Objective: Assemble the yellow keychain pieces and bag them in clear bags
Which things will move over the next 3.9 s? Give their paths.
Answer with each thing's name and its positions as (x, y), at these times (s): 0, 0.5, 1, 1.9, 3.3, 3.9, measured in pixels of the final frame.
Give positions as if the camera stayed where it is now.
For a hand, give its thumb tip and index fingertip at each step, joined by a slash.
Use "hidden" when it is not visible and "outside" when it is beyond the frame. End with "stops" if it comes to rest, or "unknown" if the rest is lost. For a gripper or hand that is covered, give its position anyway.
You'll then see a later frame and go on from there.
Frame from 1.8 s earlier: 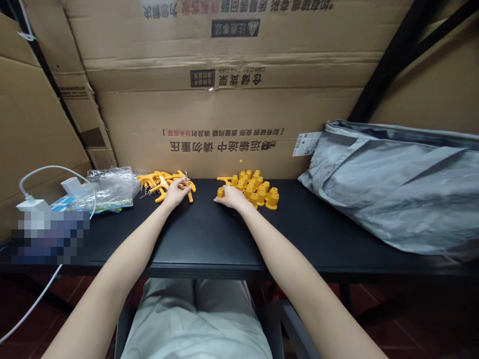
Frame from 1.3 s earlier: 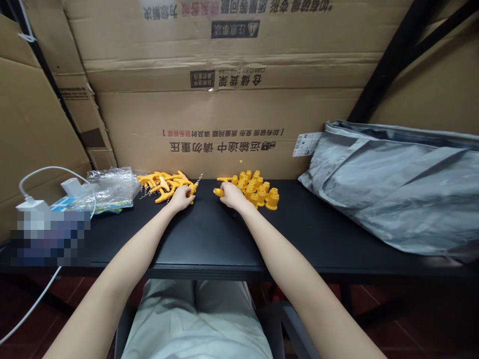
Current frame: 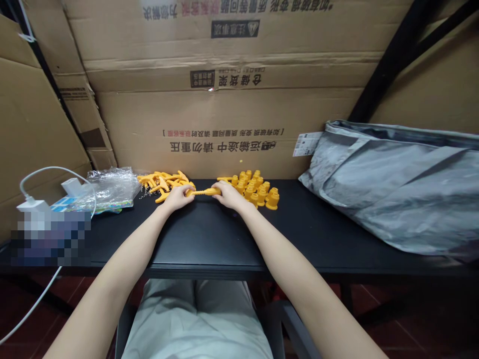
right hand: (214, 196)/(210, 190) (213, 190)/(214, 192) (212, 182)/(217, 195) (211, 190)/(214, 190) (211, 182)/(217, 192) (214, 182)/(217, 188)

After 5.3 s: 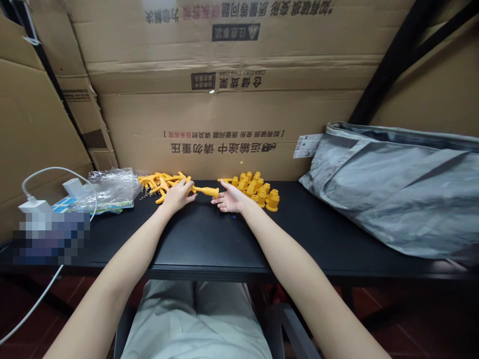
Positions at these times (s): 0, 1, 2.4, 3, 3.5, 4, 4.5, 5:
yellow T-handle corkscrew: (195, 189) (214, 176) (221, 179) stops
yellow plastic corkscrew sleeve: (212, 191) (221, 185) hidden hidden (224, 188) (224, 188) (224, 188) hidden
yellow T-handle corkscrew: hidden hidden (174, 179) (175, 169) (180, 177) (181, 180) (179, 179) (189, 189)
yellow plastic corkscrew sleeve: hidden (253, 203) (253, 203) (253, 203) (251, 205) (247, 205) (215, 195) (218, 192)
left hand: (195, 194)/(193, 186) (192, 194)/(194, 180) (178, 192)/(184, 186) (185, 191)/(182, 173) (181, 181)/(185, 179) (185, 180)/(183, 183) (182, 179)/(180, 178) (190, 191)/(189, 194)
right hand: (221, 180)/(213, 195) (221, 191)/(221, 183) (222, 189)/(224, 180) (223, 188)/(224, 174) (248, 183)/(248, 178) (237, 195)/(241, 194) (212, 202)/(215, 200) (220, 196)/(218, 192)

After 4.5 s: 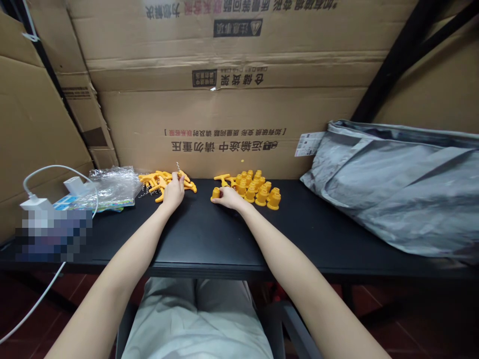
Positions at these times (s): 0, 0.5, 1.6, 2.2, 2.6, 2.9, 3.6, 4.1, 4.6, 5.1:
yellow T-handle corkscrew: (180, 177) (190, 187) (197, 193) (195, 189) stops
yellow plastic corkscrew sleeve: (216, 193) (219, 190) (209, 192) stops
left hand: (183, 177)/(181, 177) (191, 189)/(190, 192) (199, 195)/(199, 194) (199, 193)/(192, 182) (190, 193)/(192, 184) (188, 192)/(190, 183) (190, 192)/(191, 184) (190, 191)/(190, 184) (195, 194)/(191, 186) (195, 191)/(192, 186)
right hand: (213, 201)/(216, 199) (221, 194)/(219, 190) (213, 195)/(210, 191) (214, 194)/(211, 188) (213, 194)/(209, 184) (212, 190)/(211, 187) (212, 182)/(216, 193) (213, 189)/(211, 182) (213, 184)/(211, 190) (210, 186)/(215, 193)

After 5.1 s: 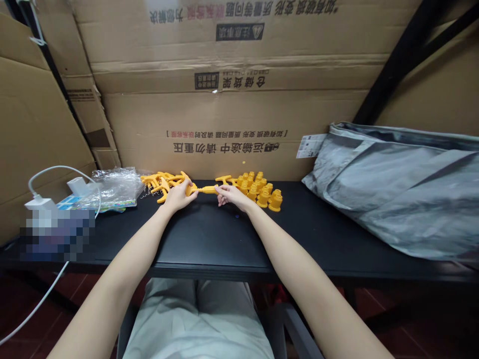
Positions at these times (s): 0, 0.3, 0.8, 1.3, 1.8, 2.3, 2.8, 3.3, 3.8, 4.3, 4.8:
yellow T-handle corkscrew: (195, 189) (194, 189) (194, 190) (195, 189) (223, 172) (218, 179) stops
yellow plastic corkscrew sleeve: (210, 189) (211, 189) (212, 191) (214, 187) (233, 178) (221, 188) stops
yellow T-handle corkscrew: hidden hidden hidden hidden hidden hidden hidden hidden (172, 185) (175, 182) (182, 179)
yellow plastic corkscrew sleeve: hidden hidden hidden hidden hidden hidden hidden hidden (243, 196) (224, 198) (209, 198)
left hand: (197, 192)/(193, 187) (197, 193)/(193, 187) (199, 196)/(194, 187) (200, 196)/(196, 184) (196, 192)/(196, 182) (196, 193)/(197, 186) (189, 193)/(190, 185) (180, 193)/(183, 188) (176, 192)/(179, 187) (177, 190)/(178, 183) (184, 184)/(188, 171)
right hand: (212, 187)/(216, 195) (212, 191)/(213, 188) (214, 184)/(217, 196) (216, 181)/(214, 187) (227, 179)/(233, 175) (224, 189)/(219, 183) (226, 193)/(219, 183) (245, 189)/(243, 184) (245, 192)/(243, 188) (223, 194)/(225, 192) (206, 205)/(211, 203)

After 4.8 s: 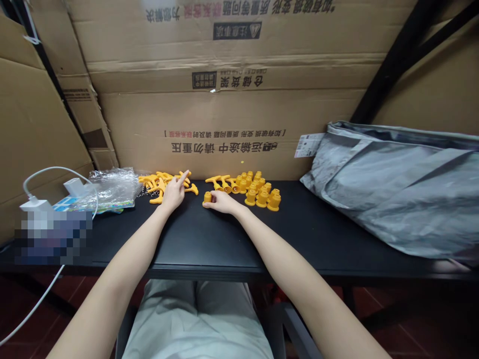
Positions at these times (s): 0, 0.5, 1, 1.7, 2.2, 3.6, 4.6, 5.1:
yellow T-handle corkscrew: (180, 179) (178, 181) (179, 187) (181, 186) (193, 189) stops
left hand: (182, 184)/(186, 171) (182, 181)/(181, 178) (178, 180)/(175, 178) (177, 180)/(174, 175) (193, 191)/(195, 183) (191, 195)/(193, 190) stops
right hand: (205, 205)/(209, 203) (206, 203)/(210, 202) (214, 200)/(210, 195) (212, 198)/(211, 193) (214, 196)/(211, 190) (216, 182)/(215, 196) (211, 186)/(213, 193) (211, 184)/(216, 194)

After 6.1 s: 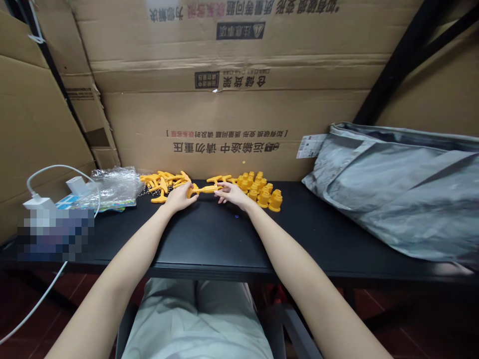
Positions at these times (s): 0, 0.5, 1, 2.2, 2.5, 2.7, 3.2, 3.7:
yellow T-handle corkscrew: (195, 189) (193, 183) (206, 182) stops
yellow plastic corkscrew sleeve: (252, 195) (252, 195) (252, 195) (251, 200) (251, 201) (251, 200) (220, 197) (214, 198)
left hand: (197, 196)/(194, 189) (195, 195)/(193, 178) (188, 195)/(190, 190) (189, 196)/(191, 191) (187, 192)/(189, 191) (183, 194)/(181, 194) (185, 200)/(183, 198) (185, 195)/(182, 192)
right hand: (213, 192)/(213, 186) (215, 187)/(216, 178) (218, 188)/(212, 183) (241, 181)/(240, 179) (246, 187)/(246, 185) (248, 188)/(247, 186) (216, 201)/(211, 195) (207, 198)/(203, 190)

